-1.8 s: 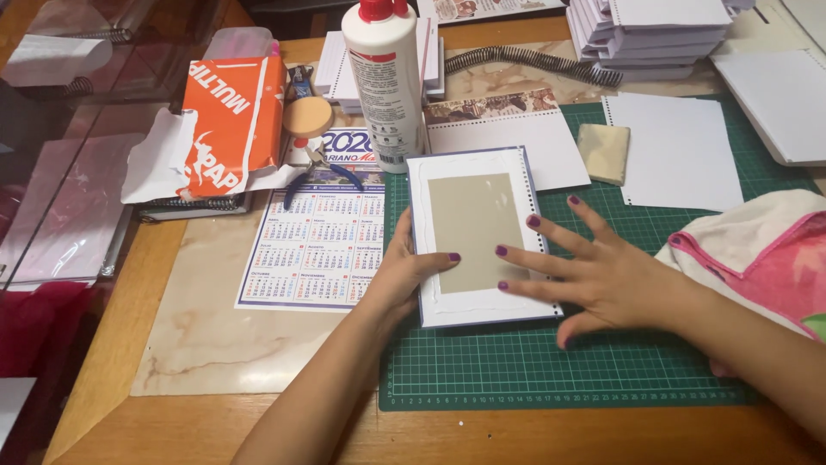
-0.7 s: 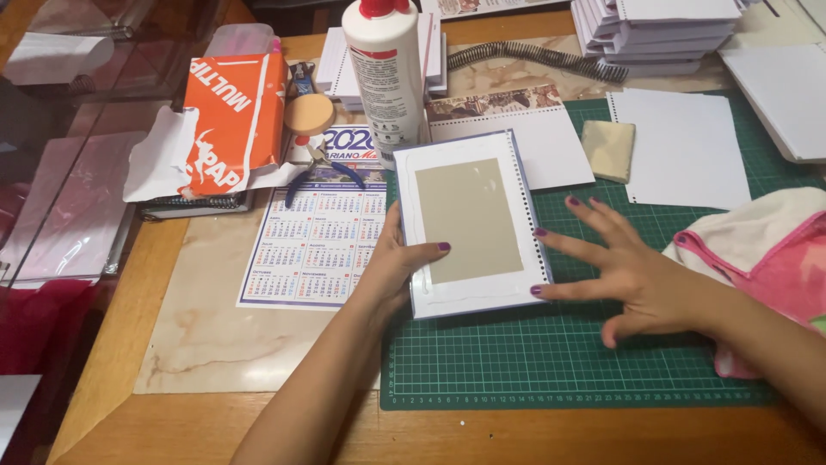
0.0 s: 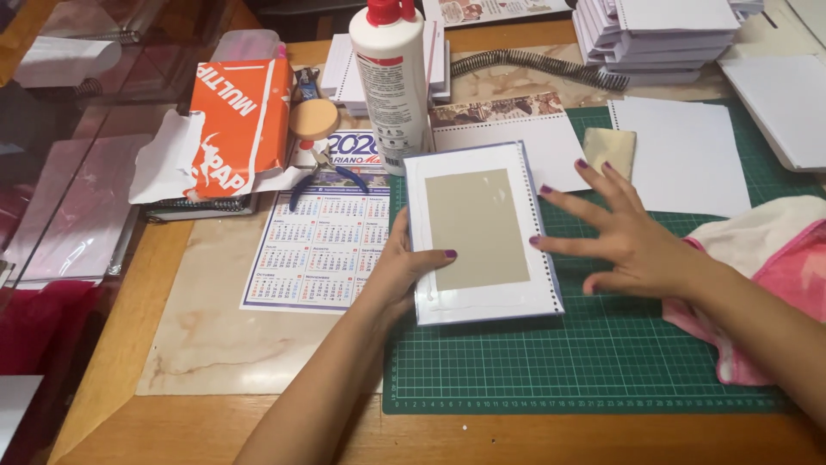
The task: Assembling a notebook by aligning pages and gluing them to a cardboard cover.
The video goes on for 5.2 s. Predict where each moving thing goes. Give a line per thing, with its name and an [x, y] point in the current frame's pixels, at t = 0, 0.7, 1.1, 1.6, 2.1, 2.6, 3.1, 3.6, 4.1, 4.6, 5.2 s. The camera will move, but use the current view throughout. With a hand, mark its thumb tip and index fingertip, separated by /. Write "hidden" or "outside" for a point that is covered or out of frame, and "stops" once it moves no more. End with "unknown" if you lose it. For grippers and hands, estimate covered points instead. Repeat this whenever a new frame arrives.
cardboard notebook cover with white border and blue edge: [478, 230] [492, 240] [493, 240] [498, 239] [500, 246] [494, 237] [499, 242] [496, 240] [508, 266] [508, 269] [506, 273]
left hand: [453, 258]/[429, 204] [464, 265]/[441, 205] [468, 267]/[440, 206] [486, 268]/[440, 203] [489, 274]/[445, 206] [479, 267]/[426, 199] [481, 269]/[430, 200] [474, 269]/[432, 202] [481, 287]/[456, 214] [490, 297]/[461, 216] [490, 301]/[465, 216]
right hand: [584, 292]/[537, 247] [572, 222]/[539, 183] [559, 213]/[526, 175] [531, 205]/[526, 156] [478, 219]/[471, 165] [525, 213]/[523, 163] [504, 236]/[483, 189] [522, 232]/[489, 190] [511, 215]/[476, 180] [492, 224]/[463, 185] [499, 234]/[467, 198]

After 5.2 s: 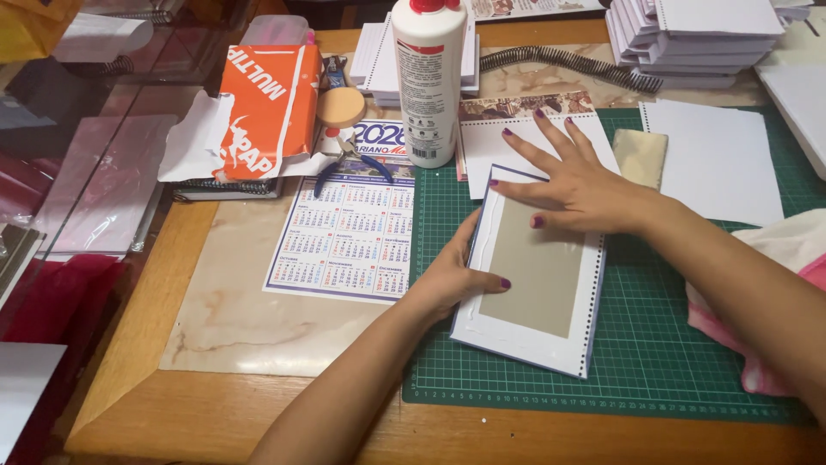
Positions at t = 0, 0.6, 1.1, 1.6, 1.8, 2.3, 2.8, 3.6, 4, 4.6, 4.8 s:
cardboard notebook cover with white border and blue edge: [533, 269] [527, 268] [522, 256] [536, 240] [534, 221] [532, 218] [529, 223] [534, 230] [538, 235] [532, 231] [532, 231]
left hand: [516, 295]/[492, 210] [499, 284]/[485, 204] [496, 274]/[475, 200] [453, 208]/[477, 188] [403, 192]/[475, 191] [488, 245]/[455, 210] [489, 245]/[459, 207] [489, 248]/[465, 207] [493, 250]/[469, 207] [491, 248]/[464, 209] [490, 246]/[460, 206]
right hand: [526, 230]/[495, 193] [547, 235]/[505, 193] [566, 234]/[562, 148] [571, 210]/[579, 116] [582, 193]/[612, 112] [586, 201]/[631, 118] [562, 206]/[563, 139] [491, 256]/[471, 196] [482, 268]/[455, 221] [555, 247]/[547, 164] [553, 264]/[549, 178]

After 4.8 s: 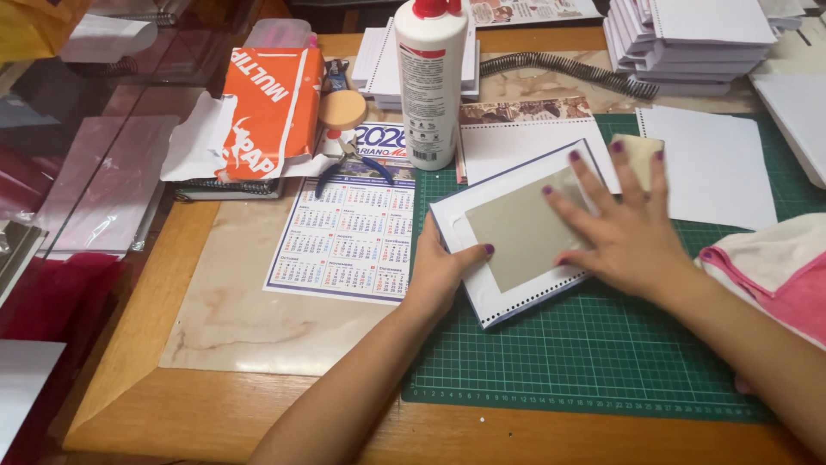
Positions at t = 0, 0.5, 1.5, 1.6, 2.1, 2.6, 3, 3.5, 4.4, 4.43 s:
cardboard notebook cover with white border and blue edge: [532, 232] [531, 235] [554, 223] [541, 231] [531, 243] [530, 252] [532, 249] [531, 249] [536, 251] [537, 251]
left hand: [491, 247]/[461, 208] [491, 249]/[462, 210] [470, 223]/[465, 197] [495, 242]/[468, 218] [495, 247]/[481, 210] [497, 251]/[484, 228] [502, 250]/[489, 204] [496, 250]/[484, 230] stops
right hand: [553, 265]/[549, 181] [542, 252]/[542, 162] [563, 195]/[594, 101] [550, 206]/[577, 116] [468, 282]/[442, 227] [505, 247]/[495, 191] [469, 280]/[445, 228] [538, 217]/[510, 170] [547, 205]/[513, 175] [546, 203]/[512, 173]

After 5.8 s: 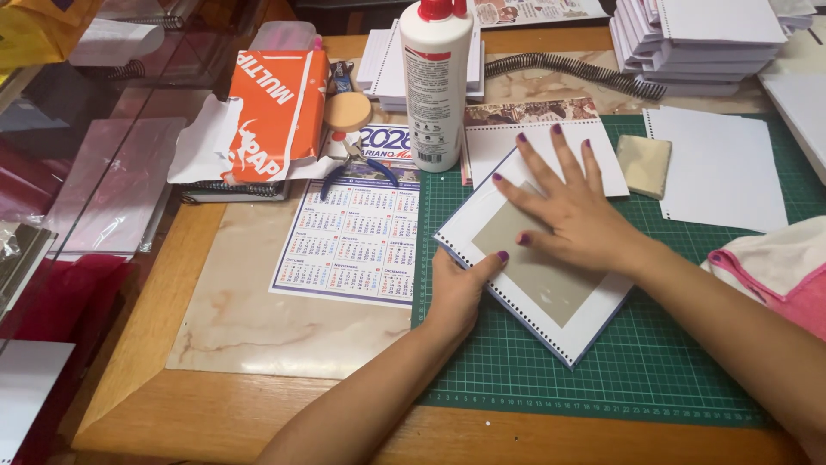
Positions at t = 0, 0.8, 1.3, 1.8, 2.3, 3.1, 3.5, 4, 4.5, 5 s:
cardboard notebook cover with white border and blue edge: [539, 256] [533, 246] [530, 255] [514, 235] [558, 281] stops
pink and white towel: [778, 282] [778, 282] [778, 282] [778, 282] [778, 282] outside outside outside outside outside
left hand: [503, 255]/[489, 235] [492, 246]/[472, 218] [487, 247]/[472, 222] [480, 208]/[478, 181] [572, 251]/[595, 224] [743, 255]/[740, 211] [761, 248]/[735, 250] [756, 249]/[756, 240] [757, 238]/[775, 239] [764, 237]/[777, 248]
right hand: [517, 236]/[492, 177] [600, 225]/[557, 184] [566, 298]/[532, 232] [739, 209]/[655, 168] [732, 242]/[684, 219] [759, 238]/[743, 187] outside [791, 259]/[799, 235] [761, 279]/[752, 273] [795, 271]/[805, 282]

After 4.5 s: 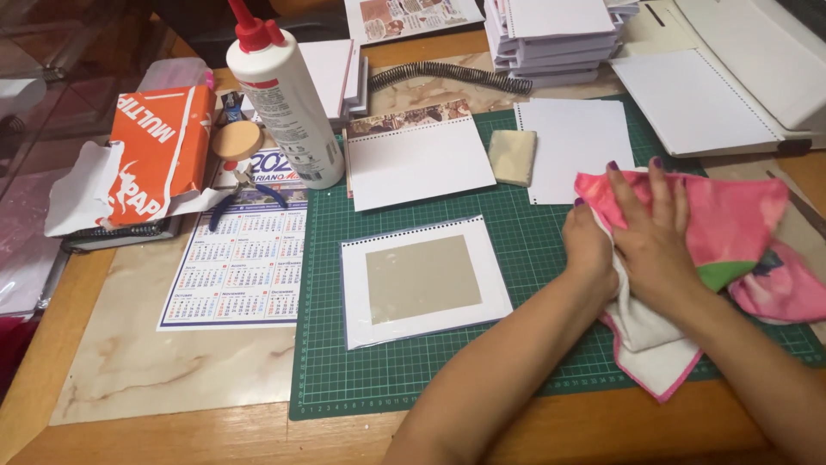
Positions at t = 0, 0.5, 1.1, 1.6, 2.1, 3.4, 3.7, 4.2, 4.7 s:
pink and white towel: [697, 258] [708, 264] [713, 265] [691, 268] [678, 255] [661, 254] stops
left hand: [606, 206]/[620, 204] [609, 204]/[618, 212] [621, 212]/[636, 219] [508, 140]/[578, 141] [542, 176]/[604, 162] [544, 179]/[593, 167] [429, 148]/[447, 151] [355, 184]/[354, 204] [350, 204]/[338, 225]
right hand: [599, 243]/[597, 238] [616, 231]/[627, 240] [635, 236]/[640, 217] [638, 239]/[630, 174] [617, 226]/[614, 210] [568, 121]/[585, 52] [546, 102]/[531, 88] [455, 150]/[480, 108] [500, 164]/[517, 98]

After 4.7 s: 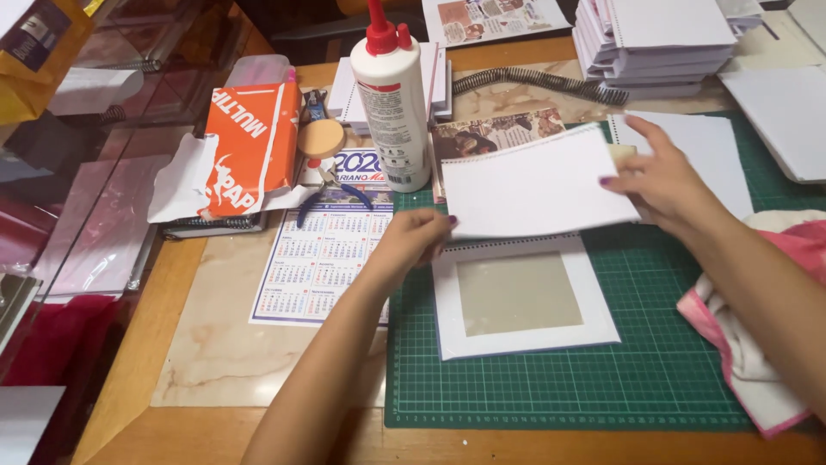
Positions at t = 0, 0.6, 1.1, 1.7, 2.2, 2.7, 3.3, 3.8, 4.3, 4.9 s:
cardboard notebook cover with white border and blue edge: [519, 293] [519, 293] [519, 293] [519, 293] [519, 293] [519, 293] [519, 293] [519, 293] [532, 340] [525, 318]
white hole-punched sheet: [536, 185] [530, 296] [533, 297] [533, 298] [528, 297] [517, 289] [514, 290] [514, 295] [526, 296] [523, 264]
left hand: [453, 222]/[441, 243] [447, 312]/[443, 278] [453, 319]/[444, 279] [452, 318]/[443, 279] [451, 317]/[444, 279] [448, 315]/[445, 278] [424, 288]/[417, 250] [413, 285]/[402, 247] [403, 281]/[397, 246] [425, 243]/[431, 234]
right hand: [604, 188]/[626, 120] [603, 291]/[622, 222] [606, 295]/[626, 228] [606, 297]/[627, 230] [604, 297]/[623, 230] [615, 289]/[616, 247] [613, 265]/[621, 228] [615, 253]/[619, 220] [625, 246]/[620, 223] [597, 216]/[615, 159]

